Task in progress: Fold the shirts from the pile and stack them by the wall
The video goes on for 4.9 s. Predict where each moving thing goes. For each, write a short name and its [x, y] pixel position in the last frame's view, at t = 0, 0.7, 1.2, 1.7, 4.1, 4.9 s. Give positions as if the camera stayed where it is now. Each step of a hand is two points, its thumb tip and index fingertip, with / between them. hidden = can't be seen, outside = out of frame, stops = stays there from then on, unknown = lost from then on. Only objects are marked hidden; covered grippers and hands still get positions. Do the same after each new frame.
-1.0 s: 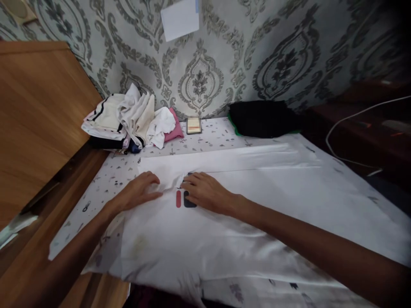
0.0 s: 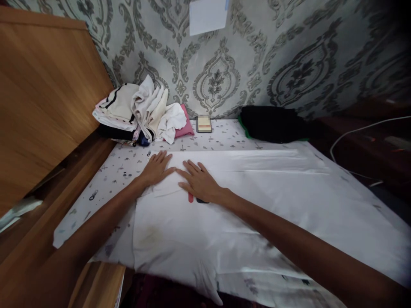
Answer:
white FILA T-shirt: [241, 212] [236, 212] [236, 207] [240, 205] [224, 176] [215, 175]
left hand: [175, 166]/[171, 155] [174, 170]/[173, 159] outside [190, 258]/[184, 268] [160, 162]/[155, 159] unknown
right hand: [180, 183]/[177, 169] [300, 230]/[292, 209] [392, 277]/[380, 251] outside/[401, 268] [364, 188]/[354, 188] [339, 171]/[334, 172]

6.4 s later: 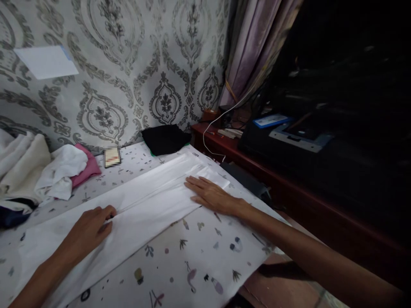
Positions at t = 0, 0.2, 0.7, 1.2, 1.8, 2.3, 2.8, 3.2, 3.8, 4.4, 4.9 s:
white FILA T-shirt: [138, 205] [139, 204] [142, 202] [143, 203] [152, 201] [149, 200] [149, 200] [147, 208] [132, 207] [130, 204] [115, 213]
left hand: [111, 221]/[114, 220] [110, 223]/[113, 223] [115, 215]/[113, 223] [113, 219]/[112, 223] [107, 222]/[110, 213] [96, 220]/[93, 219] [84, 224]/[76, 225] [84, 214]/[73, 221] [40, 248]/[52, 234] [32, 236]/[45, 219] outside
right hand: [192, 198]/[183, 185] [201, 193]/[194, 178] [201, 165]/[202, 166] [203, 164]/[203, 164] [182, 164]/[180, 159] [185, 180]/[180, 176] [201, 174]/[201, 174] [130, 204]/[126, 198] [90, 218]/[94, 212] [90, 219]/[95, 215] [62, 232]/[56, 228]

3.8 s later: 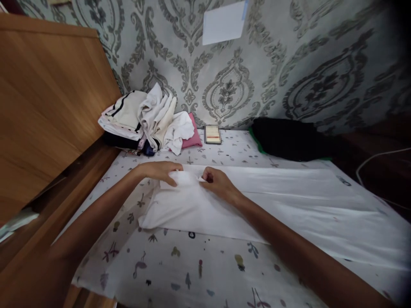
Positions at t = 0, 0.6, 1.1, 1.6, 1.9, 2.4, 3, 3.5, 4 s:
white FILA T-shirt: [257, 201] [249, 196] [239, 196] [237, 198] [235, 200] [237, 201] [250, 202] [258, 201] [264, 194]
left hand: [176, 185]/[180, 179] [164, 171]/[171, 164] [151, 223]/[144, 222] [143, 222]/[142, 216] [142, 217]/[142, 212] [140, 217]/[141, 216] [154, 220]/[157, 227] [177, 188]/[181, 186] [177, 187]/[182, 179]
right hand: [201, 183]/[205, 180] [199, 183]/[203, 181] [177, 179]/[173, 173] [171, 177]/[169, 170] [185, 181]/[181, 175] [185, 242]/[188, 251] [199, 200]/[201, 206] [197, 183]/[202, 182] [205, 180]/[203, 182]

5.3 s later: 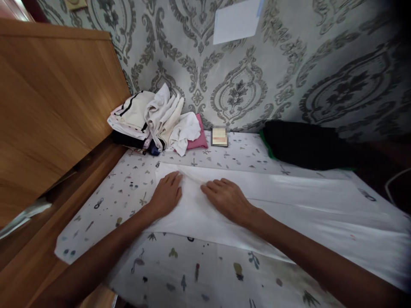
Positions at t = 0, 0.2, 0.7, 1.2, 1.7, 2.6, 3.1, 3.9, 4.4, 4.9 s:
white FILA T-shirt: [263, 207] [262, 205] [253, 210] [245, 217] [250, 218] [259, 214] [254, 213] [259, 212] [313, 229] [322, 227]
left hand: [179, 187]/[183, 176] [179, 187]/[181, 176] [162, 194]/[163, 182] [146, 219]/[147, 211] [151, 210]/[156, 199] [162, 196]/[168, 182] [165, 168]/[162, 163] [173, 166]/[175, 159] [235, 165]/[236, 164] [277, 177]/[266, 174]
right hand: [210, 189]/[206, 193] [212, 183]/[210, 185] [193, 206]/[189, 192] [169, 240]/[170, 243] [170, 244]/[168, 244] [251, 256]/[249, 235] [147, 230]/[144, 223] [160, 226]/[156, 218] [281, 263]/[284, 263] [325, 272]/[337, 271]

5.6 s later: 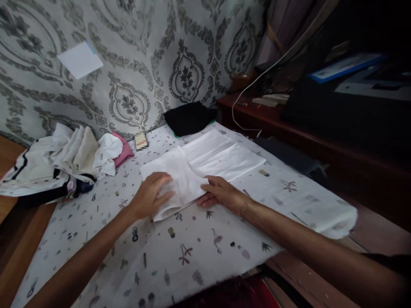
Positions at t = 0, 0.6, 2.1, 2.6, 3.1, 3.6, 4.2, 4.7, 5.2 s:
left hand: [172, 190]/[174, 180] [158, 216]/[166, 207] [156, 172]/[157, 165] [175, 198]/[177, 185] [192, 186]/[197, 183] [194, 182]/[195, 184] [190, 192]/[195, 190] [193, 196]/[198, 187] [189, 194]/[193, 184]
right hand: [198, 187]/[197, 186] [199, 184]/[198, 183] [190, 155]/[193, 161] [197, 182]/[201, 185] [195, 181]/[200, 186] [191, 177]/[197, 182] [202, 183]/[203, 184] [179, 152]/[179, 151] [179, 151]/[179, 147]

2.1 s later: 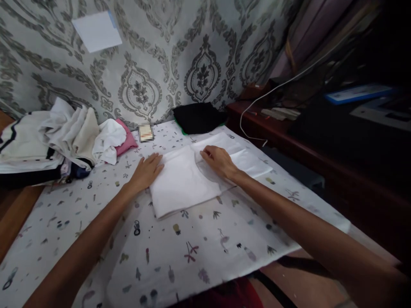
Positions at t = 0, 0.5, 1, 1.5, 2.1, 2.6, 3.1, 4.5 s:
white FILA T-shirt: [202, 173] [204, 170] [204, 167] [205, 163] [205, 165] [204, 170] [202, 168] [204, 172]
left hand: [164, 166]/[164, 158] [185, 195]/[186, 181] [204, 184]/[209, 182] [207, 180]/[207, 183] [201, 190]/[206, 188] [204, 194]/[208, 186] [200, 192]/[204, 182] [165, 174]/[162, 163]
right hand: [202, 153]/[204, 159] [209, 180]/[213, 184] [209, 180]/[212, 185] [204, 175]/[208, 181] [212, 182]/[213, 184] [189, 149]/[187, 147] [188, 147]/[188, 143] [187, 178]/[187, 165]

